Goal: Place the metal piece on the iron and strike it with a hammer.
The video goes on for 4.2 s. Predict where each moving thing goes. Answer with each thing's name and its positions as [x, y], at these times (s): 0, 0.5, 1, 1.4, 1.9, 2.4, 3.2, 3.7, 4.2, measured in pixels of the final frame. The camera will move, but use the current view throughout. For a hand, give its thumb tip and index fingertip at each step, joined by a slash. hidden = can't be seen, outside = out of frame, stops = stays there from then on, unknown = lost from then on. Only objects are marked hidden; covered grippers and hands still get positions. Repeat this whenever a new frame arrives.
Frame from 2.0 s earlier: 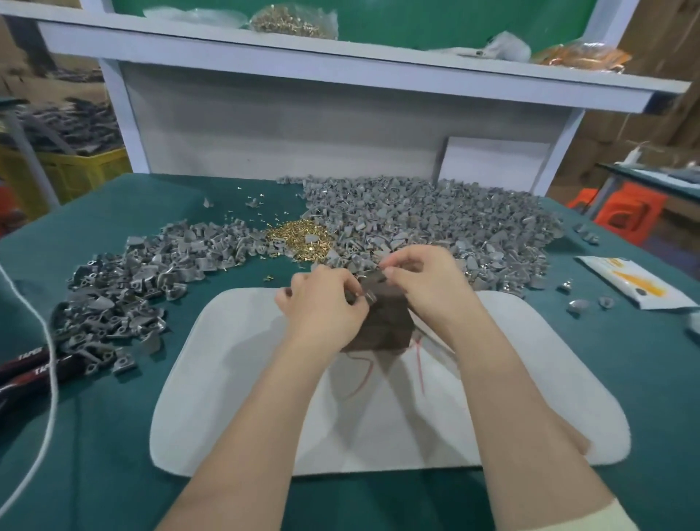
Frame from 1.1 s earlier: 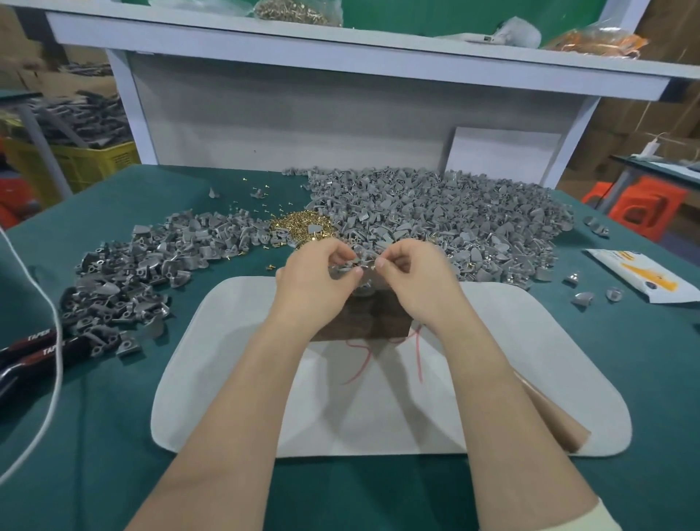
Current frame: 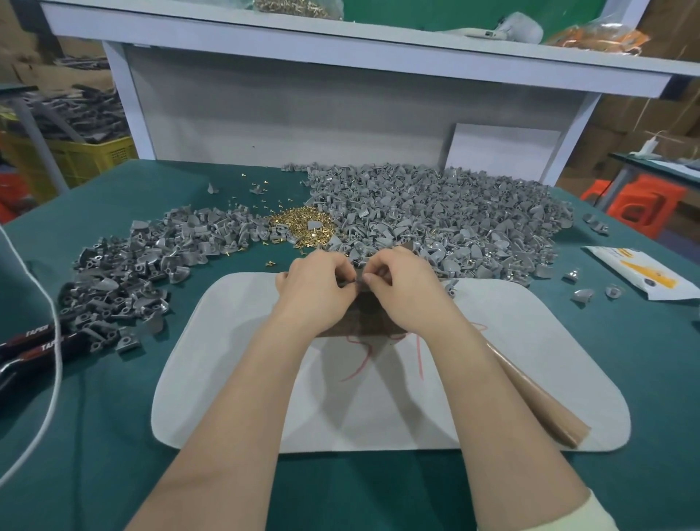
wooden-handled hammer: [525, 385] [383, 263] [416, 247] [397, 263] [396, 258] [375, 227] [353, 233] [378, 225] [386, 247]
small gray metal piece: [360, 281] [366, 283] [352, 275] [351, 276] [349, 276] [354, 274] [350, 272] [351, 274] [345, 273]
left hand: [362, 280]/[356, 283] [360, 280]/[355, 286] [341, 274]/[339, 283] [342, 274]/[338, 279] [344, 276]/[339, 283] [342, 278]/[340, 282] [348, 271]/[339, 281] [340, 273]/[338, 277] [335, 269]/[336, 275]
right hand: [364, 272]/[361, 276] [398, 260]/[388, 260] [415, 271]/[415, 259] [411, 280]/[387, 237] [414, 283]/[390, 239] [377, 262]/[365, 258] [355, 261]/[348, 246] [392, 252]/[375, 207] [402, 267]/[382, 228]

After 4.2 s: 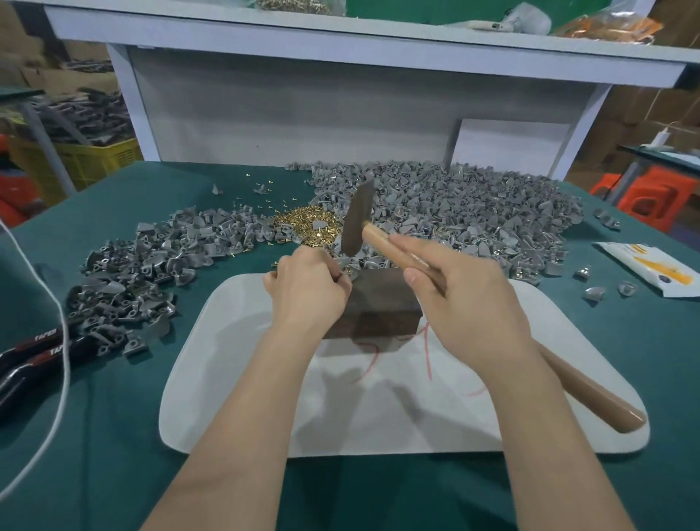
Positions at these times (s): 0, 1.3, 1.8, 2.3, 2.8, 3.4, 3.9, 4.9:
wooden-handled hammer: [394, 250] [361, 232] [345, 234] [396, 239] [407, 237] [410, 218] [368, 236] [355, 240]
left hand: [341, 269]/[342, 275] [351, 274]/[350, 274] [347, 273]/[350, 274] [346, 273]/[349, 275] [347, 274]/[349, 278] [347, 274]/[349, 274] [353, 277]/[353, 279] [355, 276]/[353, 274]
right hand: [409, 268]/[388, 228] [360, 262]/[357, 271] [366, 259]/[341, 232] [407, 256]/[393, 218] [425, 256]/[407, 218] [429, 255]/[391, 231] [365, 269]/[358, 262] [364, 266]/[351, 252]

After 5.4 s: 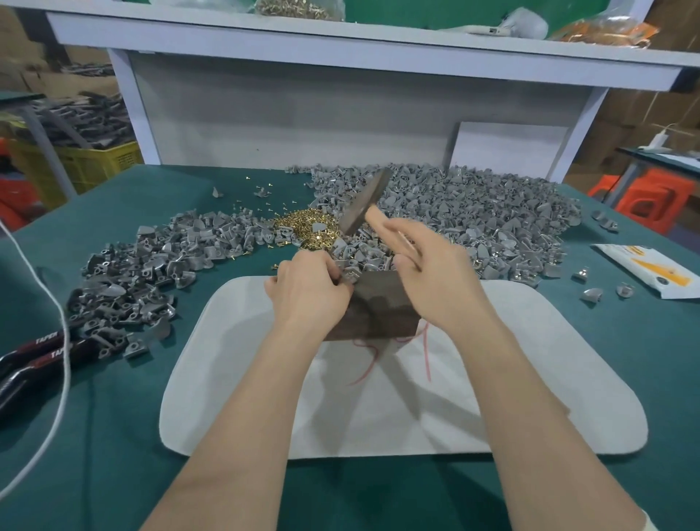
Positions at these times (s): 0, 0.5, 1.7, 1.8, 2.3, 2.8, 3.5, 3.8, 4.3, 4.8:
wooden-handled hammer: [388, 232] [401, 263] [393, 225] [376, 234] [361, 240] [362, 239] [366, 239] [402, 237] [405, 251] [379, 232]
small gray metal piece: [351, 277] [351, 277] [366, 281] [365, 280] [359, 277] [360, 277] [361, 276] [350, 275] [352, 275] [364, 277]
left hand: [343, 276]/[341, 280] [339, 276]/[342, 276] [351, 279]/[357, 279] [352, 278]/[357, 280] [355, 280]/[357, 278] [357, 277]/[359, 278] [349, 277]/[349, 282] [338, 273]/[339, 276] [341, 270]/[345, 277] [354, 274]/[357, 275]
right hand: [401, 255]/[380, 220] [415, 282]/[398, 247] [390, 265]/[375, 260] [373, 273]/[366, 271] [363, 270]/[361, 270] [363, 267]/[354, 250] [372, 266]/[359, 266] [412, 258]/[406, 221] [415, 276]/[406, 237] [373, 266]/[368, 262]

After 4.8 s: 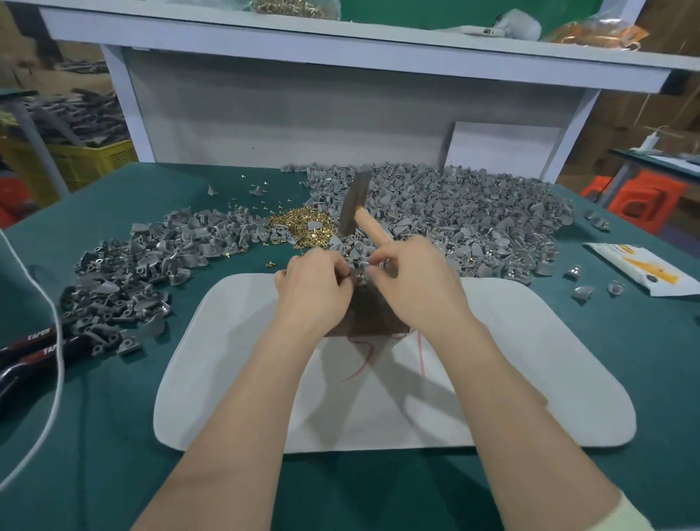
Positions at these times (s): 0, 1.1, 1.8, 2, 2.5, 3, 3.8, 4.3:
wooden-handled hammer: [374, 229] [357, 236] [404, 238] [401, 244] [398, 235] [393, 255] [368, 237] [361, 241]
left hand: [350, 271]/[352, 272] [348, 270]/[352, 274] [341, 267]/[339, 280] [339, 269]/[340, 277] [340, 269]/[339, 280] [342, 270]/[342, 280] [360, 274]/[358, 279] [359, 275]/[358, 277]
right hand: [368, 263]/[363, 259] [370, 265]/[351, 253] [411, 246]/[408, 216] [411, 254]/[395, 223] [413, 251]/[390, 220] [406, 264]/[382, 237] [368, 264]/[360, 265] [366, 268]/[356, 267]

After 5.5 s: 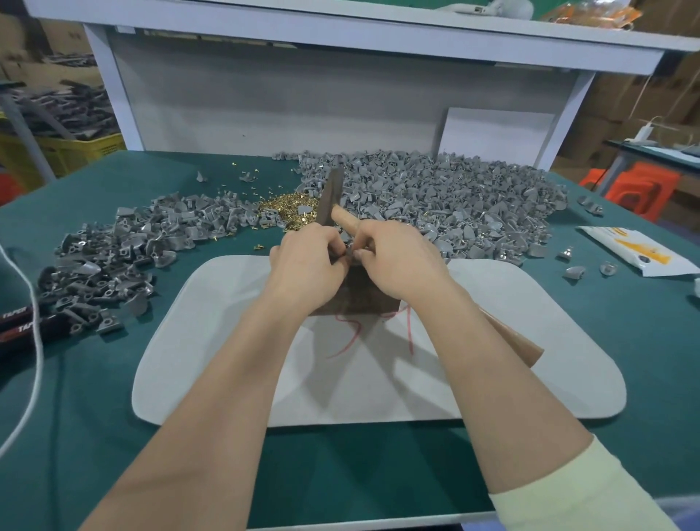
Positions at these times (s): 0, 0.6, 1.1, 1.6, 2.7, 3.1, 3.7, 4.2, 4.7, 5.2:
wooden-handled hammer: [347, 220] [389, 216] [388, 208] [382, 230] [380, 206] [362, 216] [381, 208] [438, 249] [455, 282] [455, 282]
left hand: [348, 256]/[344, 257] [331, 252]/[328, 261] [331, 249]/[327, 259] [331, 251]/[330, 260] [338, 252]/[339, 259] [351, 257]/[351, 263] [350, 256]/[347, 263] [370, 193]/[366, 191] [245, 160]/[247, 156] [216, 190]/[219, 196]
right hand: [356, 247]/[353, 252] [400, 230]/[382, 195] [400, 225]/[379, 189] [392, 241]/[371, 206] [397, 232]/[362, 201] [358, 247]/[350, 230] [384, 237]/[370, 238] [437, 250]/[448, 245] [289, 212]/[279, 213] [256, 216]/[260, 206]

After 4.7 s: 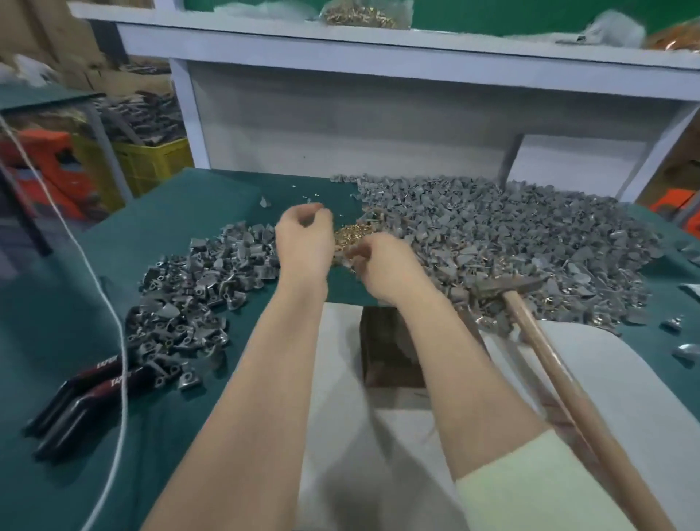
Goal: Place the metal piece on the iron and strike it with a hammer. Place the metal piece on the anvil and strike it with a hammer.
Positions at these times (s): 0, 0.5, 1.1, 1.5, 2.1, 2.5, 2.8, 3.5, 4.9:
small gray metal piece: hidden [291, 223] [326, 233] [308, 230] [328, 241] [388, 246] [435, 300] [419, 308] [423, 317]
left hand: [322, 209]/[323, 203] [289, 234]/[288, 236] [320, 233]/[323, 228] [296, 225]/[301, 227] [319, 238]/[319, 236] [381, 242]/[379, 247] [433, 297]/[425, 302] [418, 319]/[427, 311] [416, 316]/[421, 317]
right hand: [360, 260]/[348, 258] [320, 254]/[323, 241] [330, 242]/[325, 230] [335, 282]/[331, 280] [329, 275]/[324, 277] [395, 258]/[388, 256] [440, 296]/[435, 294] [435, 304]/[417, 289] [430, 302]/[427, 303]

